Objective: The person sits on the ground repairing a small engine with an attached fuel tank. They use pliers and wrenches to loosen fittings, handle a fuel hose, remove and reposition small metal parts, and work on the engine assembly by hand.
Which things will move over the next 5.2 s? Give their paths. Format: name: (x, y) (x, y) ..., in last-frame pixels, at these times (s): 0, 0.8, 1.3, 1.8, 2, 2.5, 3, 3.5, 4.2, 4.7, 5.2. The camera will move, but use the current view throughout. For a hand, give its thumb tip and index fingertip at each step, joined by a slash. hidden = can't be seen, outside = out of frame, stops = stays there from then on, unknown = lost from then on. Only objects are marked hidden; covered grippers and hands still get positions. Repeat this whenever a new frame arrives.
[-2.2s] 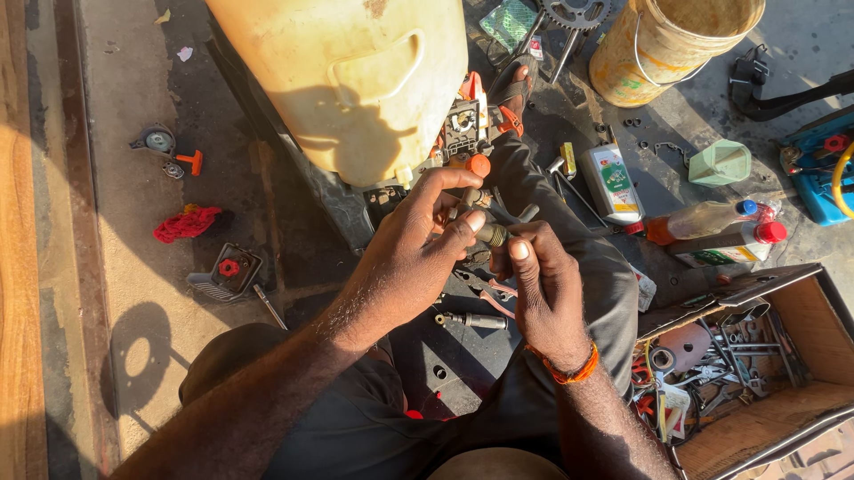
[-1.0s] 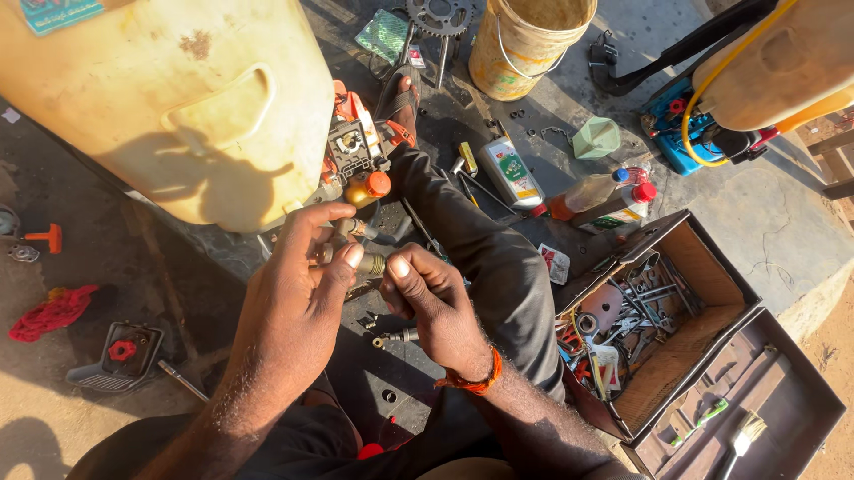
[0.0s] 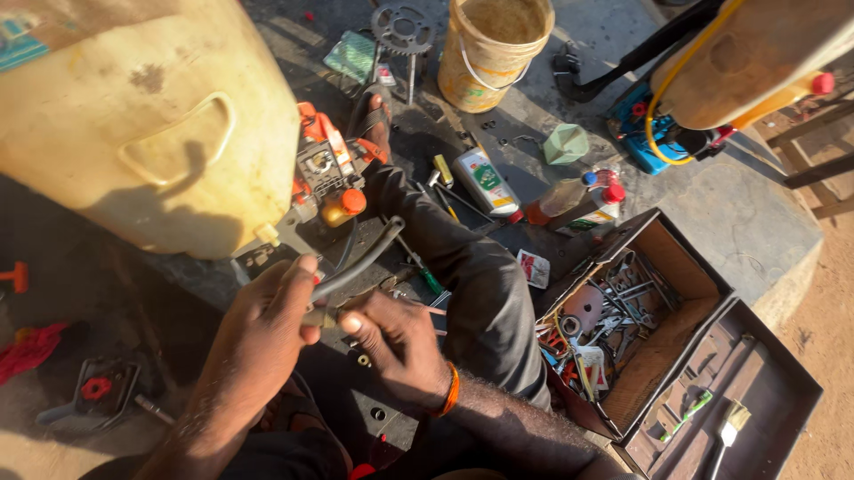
brass valve fitting with grey hose: (312, 312) (313, 259) (250, 282) (238, 290) (232, 291) (236, 277) (293, 266) (314, 275) (324, 274) (329, 278) (335, 283)
pink-handled pliers: (382, 319) (382, 319) (382, 319) (384, 316) (382, 316) (378, 322) (336, 352) (251, 410) (279, 383) (279, 396) (259, 419)
left hand: (311, 260)/(320, 299) (289, 217)/(297, 244) (232, 237)/(251, 275) (220, 246)/(243, 280) (216, 248)/(242, 283) (221, 227)/(240, 270) (282, 216)/(282, 268) (306, 219)/(300, 269) (316, 222)/(305, 259) (304, 231)/(309, 253) (312, 236)/(311, 261)
right hand: (348, 318)/(351, 324) (401, 308)/(414, 290) (397, 312)/(396, 290) (389, 321)/(397, 297) (396, 327)/(399, 303) (363, 326)/(378, 339) (415, 320)/(400, 313) (418, 312)/(405, 277) (430, 312)/(413, 280) (424, 321)/(414, 296) (419, 342)/(415, 329)

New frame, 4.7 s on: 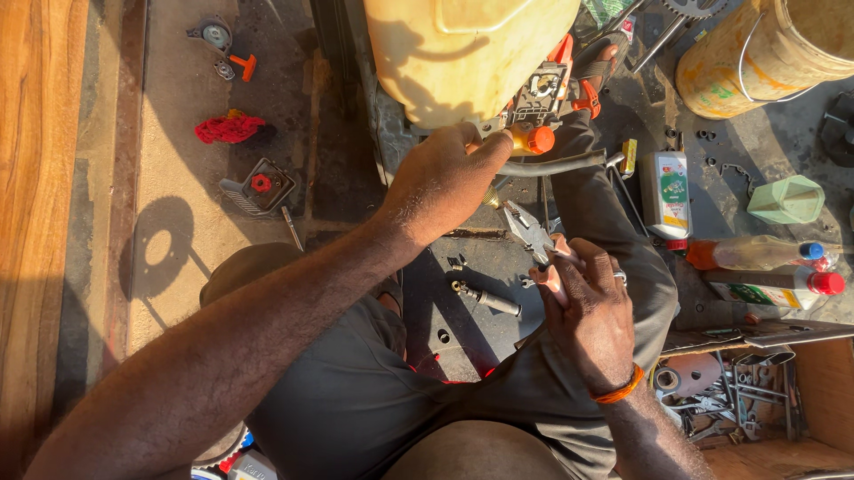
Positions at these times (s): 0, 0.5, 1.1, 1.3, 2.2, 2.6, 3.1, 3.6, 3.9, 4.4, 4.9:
brass valve fitting with grey hose: (490, 193) (497, 201) (455, 176) (451, 153) (476, 198) (474, 191) (441, 200) (440, 207) (458, 212) (416, 195) (479, 195)
pink-handled pliers: (538, 244) (531, 254) (543, 266) (564, 228) (534, 257) (524, 250) (511, 245) (504, 268) (508, 268) (513, 250) (523, 244)
left hand: (501, 137)/(482, 162) (508, 146)/(485, 169) (491, 160)/(482, 161) (457, 101)/(453, 141) (519, 166)/(476, 176) (535, 112)/(499, 157) (499, 130)/(464, 180) (495, 193)/(452, 195) (499, 204)/(486, 180) (471, 142)/(424, 207) (501, 156)/(478, 173)
right hand: (541, 285)/(548, 256) (529, 299)/(529, 286) (515, 306)/(501, 316) (511, 283)/(518, 267) (539, 309)/(498, 306) (520, 300)/(527, 281) (516, 290)/(524, 270) (483, 312)/(473, 319) (494, 306)/(482, 317) (496, 289)/(508, 266) (518, 292)/(531, 280)

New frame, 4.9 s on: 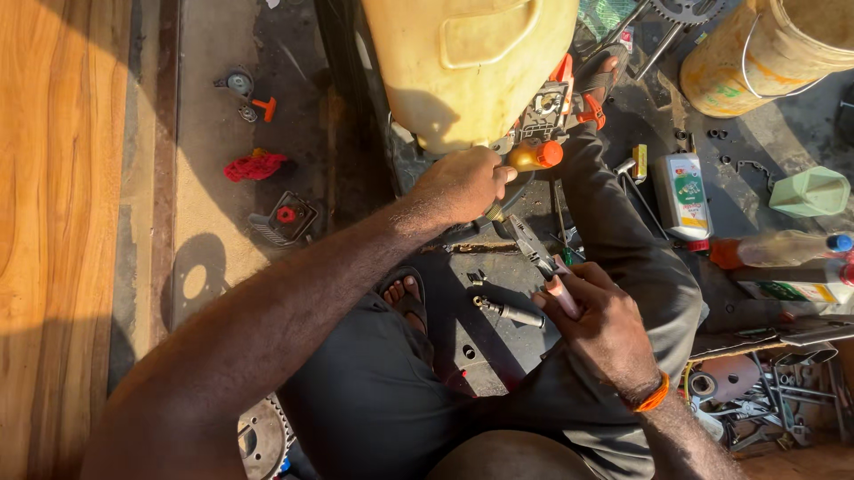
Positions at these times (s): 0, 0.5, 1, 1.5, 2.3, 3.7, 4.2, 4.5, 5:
brass valve fitting with grey hose: (494, 211) (493, 215) (493, 219) (495, 220) (498, 224) (482, 226) (497, 219) (465, 210) (470, 208)
pink-handled pliers: (539, 256) (529, 272) (528, 272) (526, 276) (523, 276) (517, 273) (515, 285) (513, 266) (511, 260)
left hand: (512, 172)/(491, 190) (521, 189)/(507, 183) (525, 193)/(511, 189) (527, 194)/(512, 193) (537, 204)/(507, 204) (519, 193)/(482, 199) (547, 196)/(532, 175) (501, 154)/(464, 201) (506, 180)/(462, 198)
right hand: (539, 303)/(551, 290) (540, 321)/(525, 328) (532, 321)/(516, 321) (533, 324)/(518, 327) (526, 308)/(514, 307) (518, 297)/(529, 279) (522, 316)/(499, 311) (523, 289)/(539, 262) (519, 284)/(537, 255)

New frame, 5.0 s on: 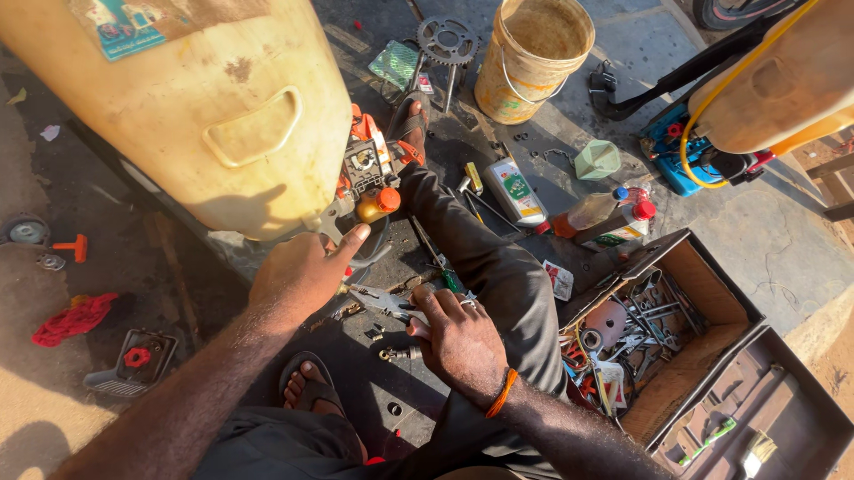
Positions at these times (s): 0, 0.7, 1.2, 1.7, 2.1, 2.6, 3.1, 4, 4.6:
brass valve fitting with grey hose: (339, 273) (388, 291) (368, 260) (376, 275) (372, 272) (382, 275) (385, 258) (391, 253) (408, 271)
pink-handled pliers: (395, 307) (425, 355) (396, 325) (385, 319) (382, 313) (392, 341) (407, 336) (424, 289) (420, 297)
left hand: (360, 237)/(329, 266) (423, 279)/(372, 284) (361, 193)/(365, 250) (403, 223)/(370, 243) (377, 210)/(365, 240) (387, 221)/(371, 239) (403, 245)/(394, 236) (387, 264)/(384, 238) (401, 277)/(404, 251)
right hand: (411, 326)/(416, 293) (442, 374)/(421, 412) (429, 331)/(434, 310) (424, 315)/(436, 293) (423, 308)/(437, 287) (435, 344)/(426, 364) (446, 342)/(418, 365) (407, 291)/(421, 269) (423, 302)/(431, 267)

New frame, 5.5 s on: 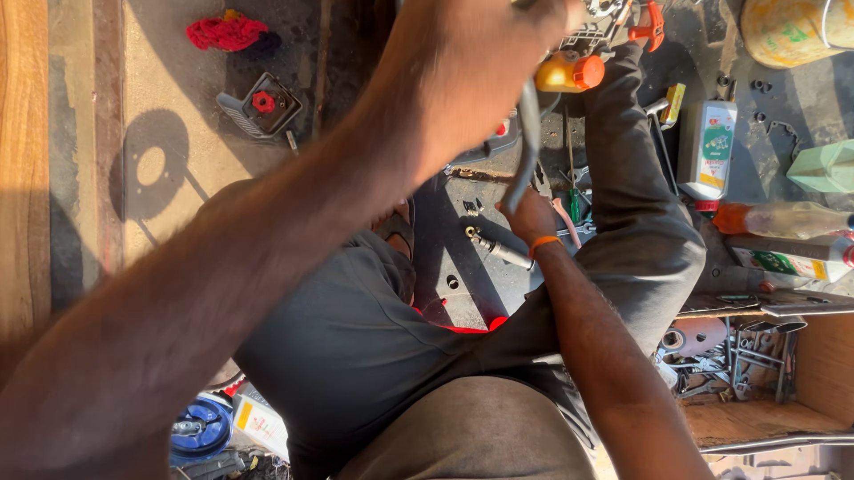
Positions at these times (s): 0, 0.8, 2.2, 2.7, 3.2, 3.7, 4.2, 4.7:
brass valve fitting with grey hose: hidden (584, 118) (566, 151) (565, 148) (569, 135) (585, 123) (584, 120) (576, 116)
right hand: (491, 198)/(496, 197) (493, 178)/(482, 161) (578, 168)/(605, 158) (579, 173)/(590, 153) (618, 156)/(615, 146) (480, 173)/(480, 169) (529, 148)/(495, 134) (503, 179)/(486, 182)

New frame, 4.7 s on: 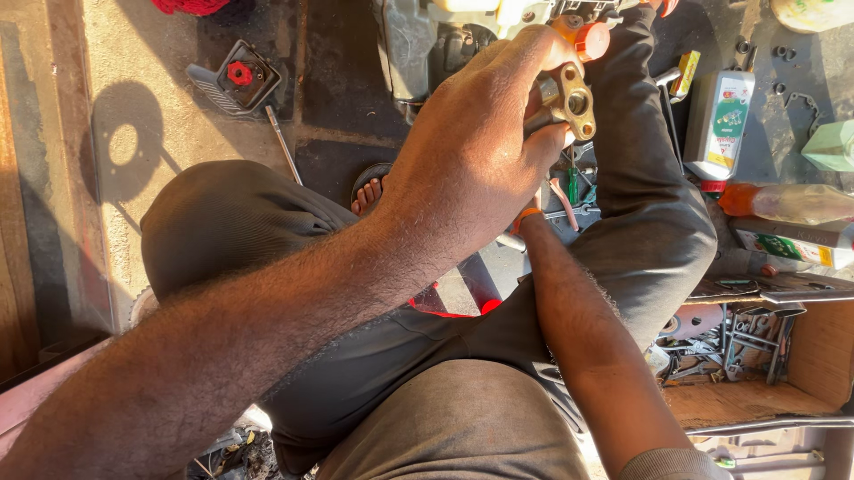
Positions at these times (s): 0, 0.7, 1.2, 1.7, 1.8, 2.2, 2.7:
brass valve fitting with grey hose: (571, 103) (582, 105) (584, 103) (582, 102) (582, 106) (567, 112) (540, 115)
left hand: (568, 129)/(569, 55) (583, 130)/(580, 29) (580, 129)/(576, 31) (572, 127)/(576, 33) (580, 132)/(577, 29) (558, 135)/(563, 70) (537, 138)/(540, 86)
right hand: (500, 155)/(483, 157) (466, 171)/(462, 164) (449, 191)/(449, 181) (455, 177)/(452, 165) (471, 166)/(466, 154) (513, 146)/(501, 130) (531, 160)/(521, 151)

